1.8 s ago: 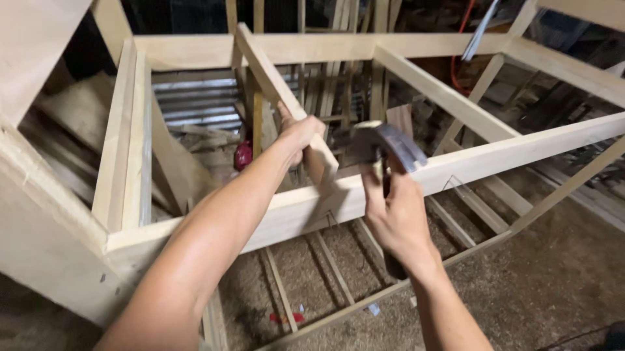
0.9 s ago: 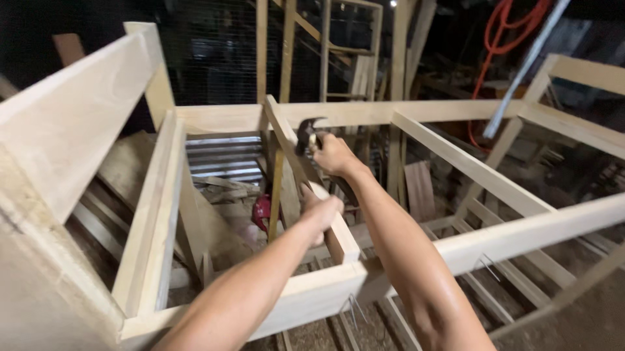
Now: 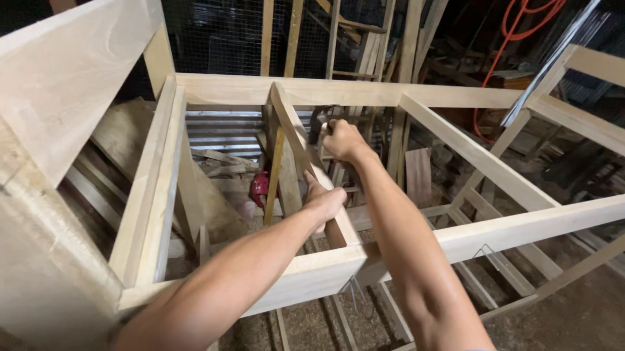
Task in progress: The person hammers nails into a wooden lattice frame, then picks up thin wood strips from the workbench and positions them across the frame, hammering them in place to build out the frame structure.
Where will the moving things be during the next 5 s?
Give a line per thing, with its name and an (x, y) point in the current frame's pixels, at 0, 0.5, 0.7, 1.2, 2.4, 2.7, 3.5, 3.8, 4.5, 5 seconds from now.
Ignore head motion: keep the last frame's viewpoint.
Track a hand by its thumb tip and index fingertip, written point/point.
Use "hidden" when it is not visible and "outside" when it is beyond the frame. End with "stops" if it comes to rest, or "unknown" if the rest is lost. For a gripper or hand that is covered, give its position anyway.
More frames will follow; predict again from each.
claw hammer: (326, 132) (350, 145) (344, 159) (343, 158) (391, 264) (390, 265) (408, 291) (409, 296) (385, 292) (398, 286)
right hand: (323, 130)/(327, 129) (352, 137)/(345, 146) (338, 149)/(336, 157) (337, 148)/(336, 155) (376, 252)/(378, 249) (378, 256)/(380, 252) (405, 283)/(397, 281) (404, 290)/(396, 288) (379, 286)/(373, 282) (389, 275)/(389, 275)

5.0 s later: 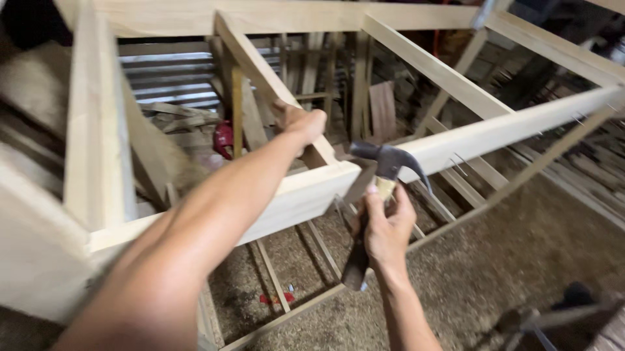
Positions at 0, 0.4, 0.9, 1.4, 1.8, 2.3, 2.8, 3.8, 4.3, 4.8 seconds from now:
claw hammer: (380, 197) (380, 196) (375, 119) (356, 128) (350, 140) (338, 136) (335, 148) (398, 220) (394, 247) (394, 245)
pale wooden crosspiece board: (271, 88) (270, 87) (272, 84) (271, 85) (275, 92) (273, 94) (273, 91) (270, 97) (266, 104) (266, 105)
left hand: (316, 120)/(270, 102) (319, 117)/(273, 100) (321, 116)/(274, 100) (322, 115)/(272, 99) (318, 123)/(273, 87) (303, 137)/(290, 117) (306, 155)/(309, 148) (321, 158)/(328, 157) (310, 164)/(327, 166) (313, 164)/(326, 171)
right hand: (371, 188)/(370, 189) (370, 186)/(369, 187) (352, 107)/(354, 112) (328, 131)/(328, 130) (320, 146)/(324, 147) (315, 140)/(314, 137) (316, 149)/(317, 147) (389, 217)/(392, 205) (386, 251)/(392, 236) (379, 250)/(389, 235)

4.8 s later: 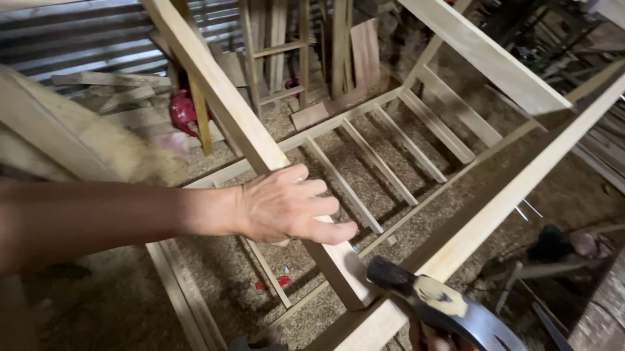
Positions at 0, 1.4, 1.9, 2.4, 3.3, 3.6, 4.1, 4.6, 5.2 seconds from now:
claw hammer: (444, 317) (485, 337) hidden hidden (422, 286) (418, 311) (326, 286) (271, 209) (260, 204)
pale wooden crosspiece board: (246, 132) (265, 160) (249, 134) (252, 134) (256, 135) (266, 144) (272, 151) (257, 124) (260, 123)
left hand: (329, 218)/(350, 231) (339, 235)/(353, 239) (323, 226)/(347, 236) (323, 220)/(344, 228) (299, 228)/(324, 209) (298, 236)/(320, 209) (292, 235)/(327, 209) (301, 203)/(332, 200) (305, 209)/(331, 213)
right hand: (427, 328)/(433, 297) (490, 346)/(495, 312) unknown

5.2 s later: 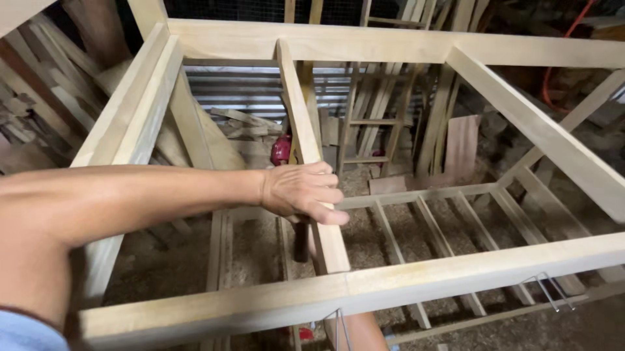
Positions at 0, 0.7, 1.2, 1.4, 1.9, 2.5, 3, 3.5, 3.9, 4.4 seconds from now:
claw hammer: (303, 229) (319, 177) (331, 181) (330, 182) (375, 306) outside outside outside outside outside
pale wooden crosspiece board: (308, 141) (304, 143) (307, 148) (306, 145) (319, 143) (312, 144) (318, 147) (327, 146) (318, 142) (315, 137)
left hand: (323, 220)/(340, 227) (325, 214)/(346, 223) (347, 197)/(301, 163) (345, 227)/(318, 197) (363, 204)/(332, 179) (357, 210)/(312, 168) (358, 207)/(309, 163) (368, 210)/(318, 170) (373, 209)/(322, 169) (372, 202)/(320, 162)
right hand: (333, 218)/(324, 227) (326, 202)/(316, 211) (335, 199)/(324, 209) (342, 198)/(330, 207) (400, 274)/(382, 279) outside outside outside outside outside

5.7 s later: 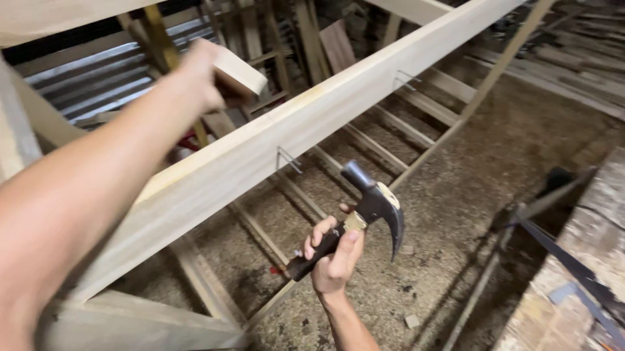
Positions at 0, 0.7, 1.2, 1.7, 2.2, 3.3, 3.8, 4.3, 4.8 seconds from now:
claw hammer: (349, 227) (436, 174) (502, 296) outside outside outside outside outside outside
pale wooden crosspiece board: (227, 66) (380, 50) (493, 119) (513, 240) outside outside outside outside outside
left hand: (221, 47)/(238, 54) (373, 120)/(375, 59) (497, 120)/(519, 131) (510, 274)/(512, 263) outside outside outside outside outside
right hand: (355, 230)/(342, 205) (450, 170)/(415, 146) (454, 295)/(465, 256) outside outside outside outside outside outside

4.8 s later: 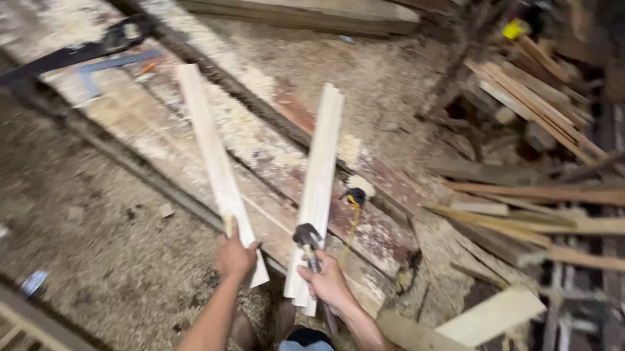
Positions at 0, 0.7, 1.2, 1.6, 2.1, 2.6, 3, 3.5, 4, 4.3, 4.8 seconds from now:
claw hammer: (314, 265) (302, 227) (287, 236) (300, 240) (308, 242) (313, 253) (308, 261) (305, 254) (301, 239) (304, 238) (338, 247)
pale wooden crosspiece board: (219, 171) (214, 169) (214, 169) (220, 170) (223, 168) (225, 174) (224, 174) (224, 173) (224, 172) (226, 172) (229, 187)
left hand: (261, 241)/(233, 218) (255, 235)/(224, 209) (258, 244)/(228, 219) (262, 247)/(232, 222) (264, 253)/(235, 226) (264, 254)/(246, 232) (268, 248)/(251, 226) (265, 244)/(249, 226) (256, 236)/(245, 225) (251, 237)/(245, 230) (316, 239)/(298, 232)
right hand: (299, 268)/(302, 259) (293, 240)/(291, 231) (279, 247)/(281, 243) (291, 250)/(286, 242) (298, 251)/(296, 242) (303, 260)/(302, 250) (298, 269)/(297, 256) (296, 263)/(295, 251) (291, 247)/(289, 237) (295, 246)/(292, 234) (326, 254)/(326, 241)

